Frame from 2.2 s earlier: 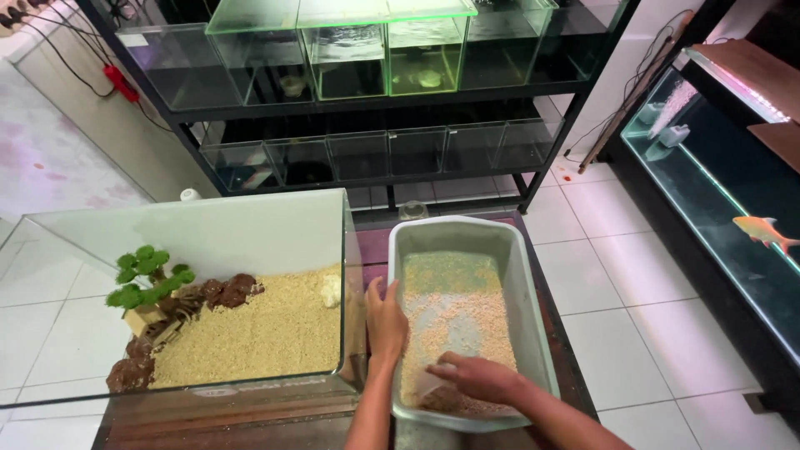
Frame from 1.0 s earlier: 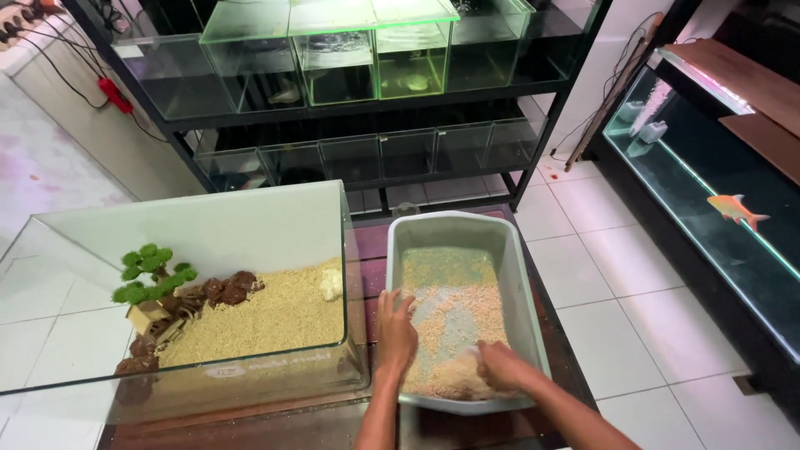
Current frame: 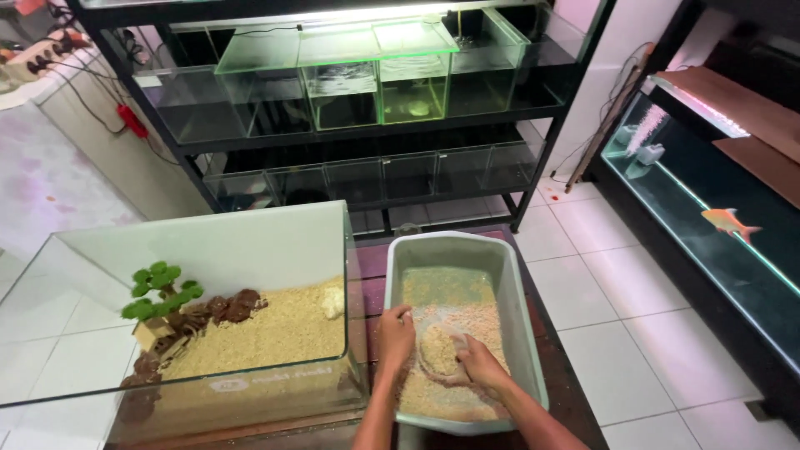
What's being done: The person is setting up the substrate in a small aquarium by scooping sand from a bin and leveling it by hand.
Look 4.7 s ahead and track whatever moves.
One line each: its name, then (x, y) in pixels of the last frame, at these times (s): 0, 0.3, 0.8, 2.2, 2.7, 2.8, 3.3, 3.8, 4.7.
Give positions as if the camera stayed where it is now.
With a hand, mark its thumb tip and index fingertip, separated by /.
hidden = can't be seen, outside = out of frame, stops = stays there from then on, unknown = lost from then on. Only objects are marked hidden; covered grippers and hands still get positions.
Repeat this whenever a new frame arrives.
small clear plastic cup: (441, 351) (451, 348) (465, 351) (181, 306) (201, 291) (206, 288) (274, 311) (332, 304) (208, 334)
left hand: (407, 312)/(410, 307) (426, 322)/(436, 327) (443, 327)/(452, 334) (143, 301)/(161, 286) (175, 283)/(194, 271) (181, 277)/(199, 266) (224, 288)/(223, 303) (247, 305)/(247, 299) (153, 312)/(164, 297)
right hand: (461, 353)/(446, 336) (471, 348)/(461, 322) (482, 352)/(479, 323) (159, 360)/(194, 274) (187, 347)/(207, 258) (195, 337)/(209, 252) (300, 321)/(269, 286) (361, 290)/(341, 284) (243, 341)/(209, 311)

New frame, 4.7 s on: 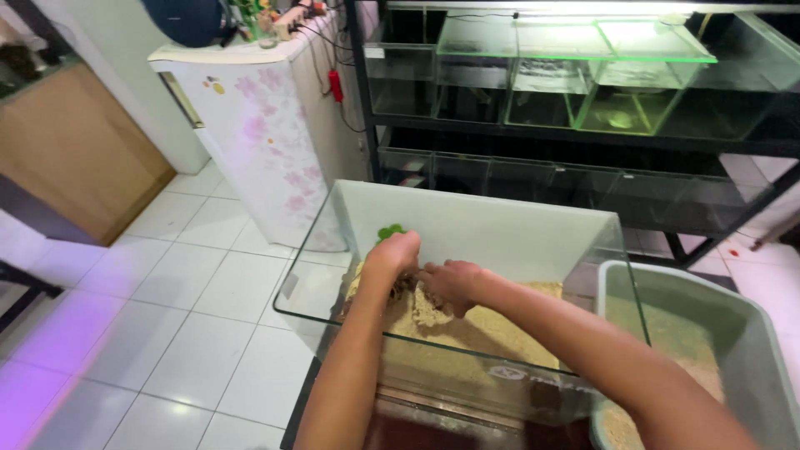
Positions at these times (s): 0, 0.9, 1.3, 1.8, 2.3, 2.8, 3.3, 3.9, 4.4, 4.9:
small clear plastic cup: (431, 304) (496, 312) (523, 315) (451, 283) (470, 260) (467, 248) (458, 237) (456, 243) (455, 242) (463, 247)
left hand: (410, 272)/(414, 260) (399, 274)/(406, 274) (434, 282)/(430, 284) (432, 288)/(429, 280) (446, 257)/(441, 254) (437, 235)/(440, 243) (425, 229)/(431, 233) (420, 234)/(428, 240) (417, 235)/(427, 241) (428, 235)/(434, 240)
right hand: (465, 320)/(432, 282) (541, 326)/(517, 297) (552, 339)/(528, 309) (463, 314)/(449, 255) (491, 320)/(493, 317) (517, 360)/(518, 358) (473, 363)/(444, 357) (434, 362)/(408, 356) (427, 360)/(426, 357) (465, 337)/(440, 316)

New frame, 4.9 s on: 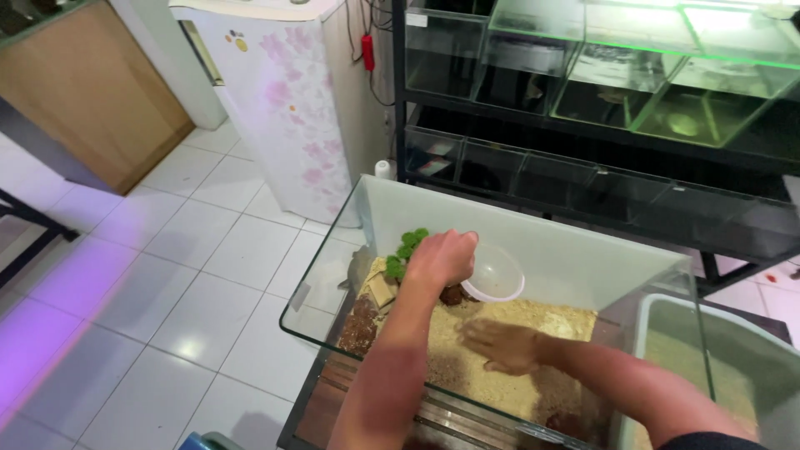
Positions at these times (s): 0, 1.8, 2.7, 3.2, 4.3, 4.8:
small clear plastic cup: (492, 274) (501, 295) (497, 297) (500, 297) (491, 297) (483, 298)
left hand: (454, 255)/(460, 261) (482, 276)/(478, 275) (479, 277)/(479, 271) (479, 277)/(479, 271) (475, 279)/(474, 274) (454, 268)/(457, 277)
right hand: (480, 371)/(454, 338) (553, 367)/(551, 362) (533, 383)/(536, 381) (567, 374)/(564, 364) (462, 388)/(450, 379) (496, 381)/(475, 343)

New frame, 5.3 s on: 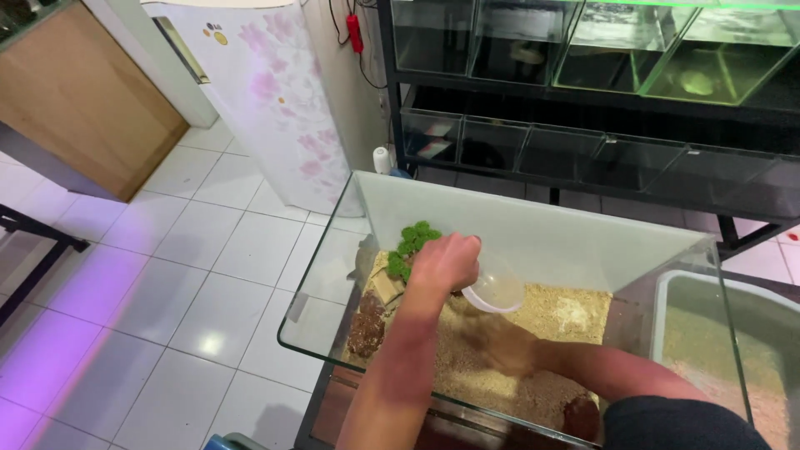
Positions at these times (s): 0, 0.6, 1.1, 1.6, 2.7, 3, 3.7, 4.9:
small clear plastic cup: (494, 285) (492, 285) (492, 267) (594, 249) outside outside (695, 383) outside
left hand: (459, 260)/(464, 269) (459, 263)/(464, 271) (467, 246)/(463, 244) (548, 250)/(547, 219) (734, 376)/(722, 354) (685, 346)/(675, 318) (697, 312)/(690, 282) (722, 360)/(737, 349)
right hand: (474, 365)/(451, 342) (448, 359)/(417, 331) (491, 325)/(491, 325) (606, 292)/(606, 251) outside outside (704, 403)/(694, 364) outside

